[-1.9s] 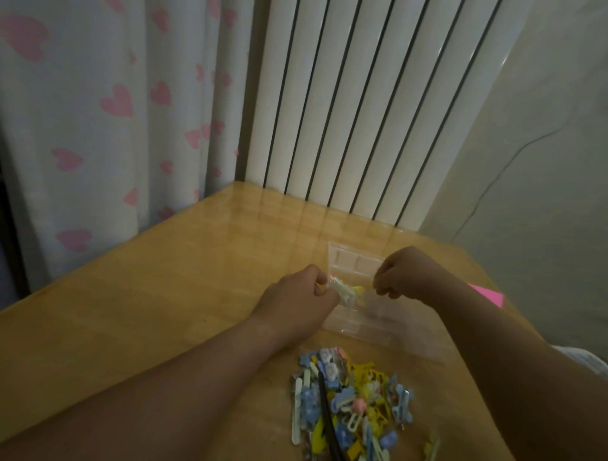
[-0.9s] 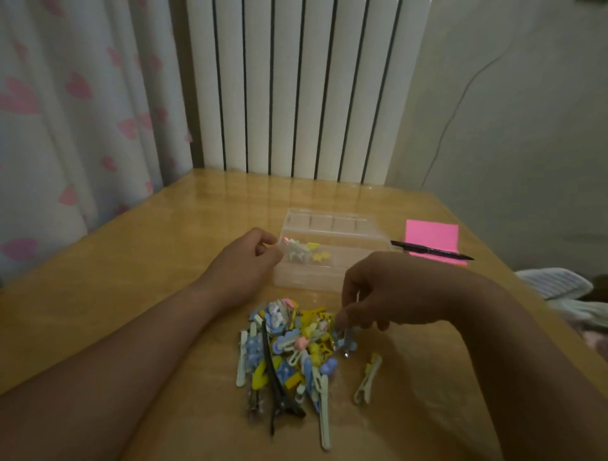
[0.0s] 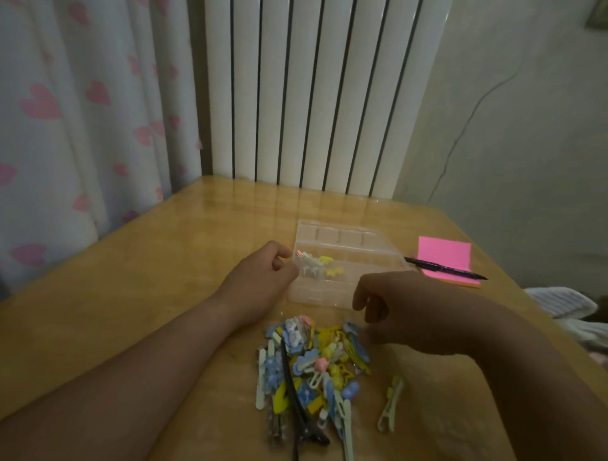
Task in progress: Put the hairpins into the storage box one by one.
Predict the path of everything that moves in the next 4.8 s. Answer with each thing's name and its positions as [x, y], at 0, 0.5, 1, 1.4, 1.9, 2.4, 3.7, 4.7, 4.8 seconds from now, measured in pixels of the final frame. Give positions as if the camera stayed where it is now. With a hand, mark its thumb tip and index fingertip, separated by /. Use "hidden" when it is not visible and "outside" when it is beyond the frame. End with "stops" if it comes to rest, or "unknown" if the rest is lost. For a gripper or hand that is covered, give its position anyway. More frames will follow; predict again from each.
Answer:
light blue decorated hair clip: [357, 335] [345, 312] [372, 243] [336, 251] [335, 269] [335, 269] hidden hidden hidden
long blue hair clip: [357, 343] [357, 343] [357, 343] [357, 343] [357, 343] [357, 347] [330, 264] stops
right hand: [360, 334]/[352, 307] [350, 326]/[359, 319] [369, 241]/[375, 255] [336, 253]/[347, 261] [343, 238]/[352, 249] [361, 341]/[370, 345] [332, 249]/[337, 252] [345, 322]/[348, 317] [348, 322]/[352, 319]

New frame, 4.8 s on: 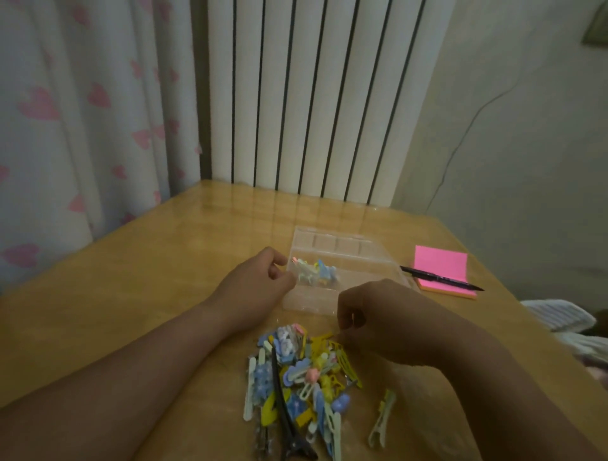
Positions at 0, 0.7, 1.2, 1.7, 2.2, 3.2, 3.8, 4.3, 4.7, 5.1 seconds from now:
small yellow hair clip: [326, 337] [345, 268] hidden hidden hidden hidden hidden hidden hidden hidden
long yellow hair clip: [349, 367] [349, 367] [349, 367] [351, 369] [351, 313] [342, 277] stops
small thin hair clip: hidden hidden hidden hidden hidden hidden [324, 336] [353, 266] [353, 271] hidden
right hand: [341, 332]/[345, 329] [344, 266]/[355, 266] [352, 234]/[352, 250] [350, 361]/[347, 346] [348, 304]/[350, 302] [346, 249]/[349, 253] [319, 334]/[311, 331] [354, 262]/[358, 277] [357, 271]/[370, 275] [359, 250]/[367, 260]

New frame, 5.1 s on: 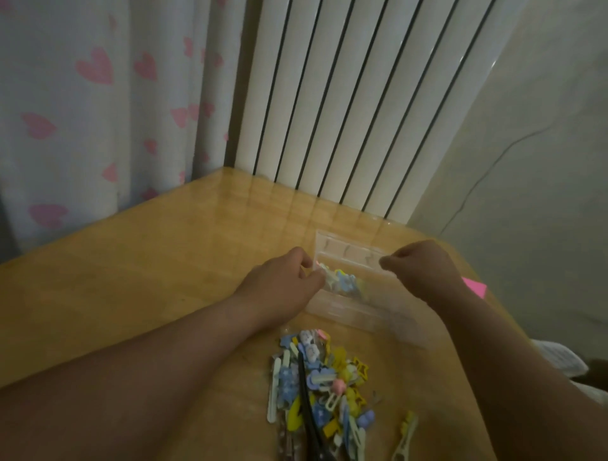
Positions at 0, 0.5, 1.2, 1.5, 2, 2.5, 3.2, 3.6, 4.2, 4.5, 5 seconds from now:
mustard yellow hair clip: [338, 358] [337, 354] [349, 348] [400, 268] [365, 285] stops
yellow decorated hair clip: hidden hidden hidden hidden hidden [330, 352] [337, 340] [341, 341] [396, 273] [384, 286] [375, 295]
right hand: [384, 263]/[390, 274] [339, 335]/[340, 338] [364, 346]/[347, 340] [399, 270]/[401, 274] [373, 284]/[375, 286] [373, 261]/[378, 271] [339, 346]/[334, 331] [352, 340]/[349, 334] [395, 267]/[394, 270] [383, 283]/[386, 282] [398, 262]/[397, 267]

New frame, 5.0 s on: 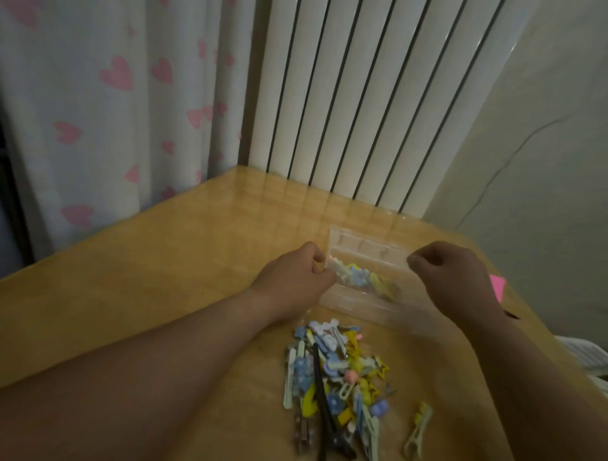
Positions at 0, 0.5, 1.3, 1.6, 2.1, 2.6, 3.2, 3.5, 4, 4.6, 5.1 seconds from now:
white decorated metal hair clip: [334, 333] [334, 333] [412, 251] [398, 273] [395, 284] [394, 284] [392, 283] [392, 283] [392, 283] [392, 283] hidden
gray-blue metal hair clip: [350, 329] [350, 329] [350, 329] [350, 329] [350, 329] [350, 329] [364, 336] [361, 335] [372, 284] [403, 285] [393, 285]
right hand: [412, 256]/[412, 261] [344, 315]/[339, 307] [412, 248]/[418, 244] [394, 266]/[404, 259] [393, 271]/[400, 272] [367, 307]/[364, 308] [379, 344]/[383, 342] [363, 326]/[360, 318] [373, 291]/[377, 293] [407, 283]/[418, 280] [397, 261]/[392, 265]

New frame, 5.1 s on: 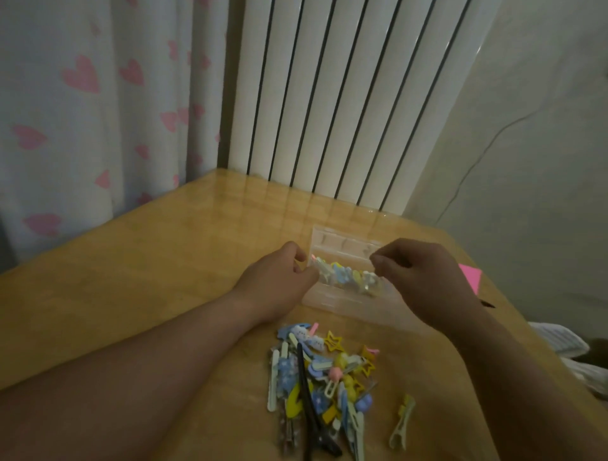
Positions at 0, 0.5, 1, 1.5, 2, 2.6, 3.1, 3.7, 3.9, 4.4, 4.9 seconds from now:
yellow star hair clip: [333, 341] [330, 339] [398, 263] [379, 283] [379, 285] [380, 287] [380, 287] hidden hidden hidden hidden
blue hair clip: [294, 329] [294, 329] [294, 329] [294, 329] [294, 329] hidden hidden [341, 273] [371, 248] [405, 261] [396, 291]
left hand: [317, 264]/[305, 258] [316, 264]/[307, 258] [315, 263]/[306, 257] [317, 265]/[306, 258] [319, 254]/[308, 261] [317, 249]/[309, 264] [314, 248]/[308, 264] [313, 266]/[308, 258] stops
right hand: [377, 257]/[372, 261] [330, 341]/[331, 330] [402, 257]/[401, 259] [392, 269]/[382, 273] [332, 307]/[316, 300] [328, 322]/[305, 310] [305, 324]/[300, 322] [348, 285]/[346, 285] [375, 257]/[372, 265] [412, 253]/[412, 251] [395, 279]/[393, 276]

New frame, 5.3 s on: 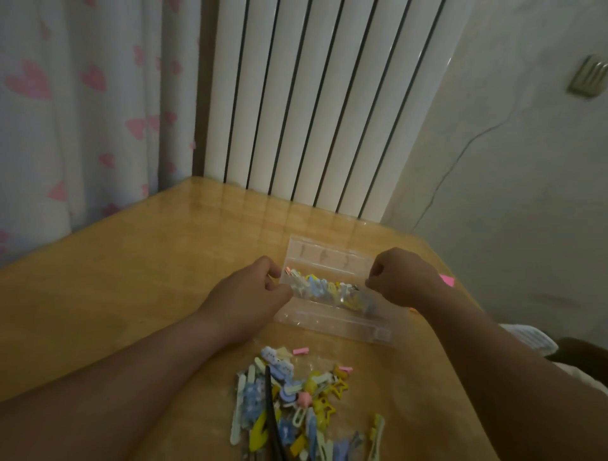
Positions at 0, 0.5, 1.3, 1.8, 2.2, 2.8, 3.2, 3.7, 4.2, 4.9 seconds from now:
small pink hair clip: [300, 352] [298, 352] [354, 310] [376, 293] hidden hidden hidden hidden hidden hidden
pink and yellow hair clip: [343, 370] [343, 370] [343, 370] [343, 370] [343, 370] [345, 350] [384, 280] [365, 295] stops
small pale metal hair clip: hidden hidden hidden hidden hidden hidden [329, 373] [329, 373] [329, 373] [324, 350]
right hand: [369, 280]/[373, 282] [304, 338]/[297, 328] [333, 299]/[331, 303] [378, 289]/[382, 290] [357, 326]/[352, 323] [342, 359]/[344, 348] [382, 274]/[381, 273] [386, 267]/[383, 270] [330, 349]/[321, 340] [324, 359]/[322, 347]

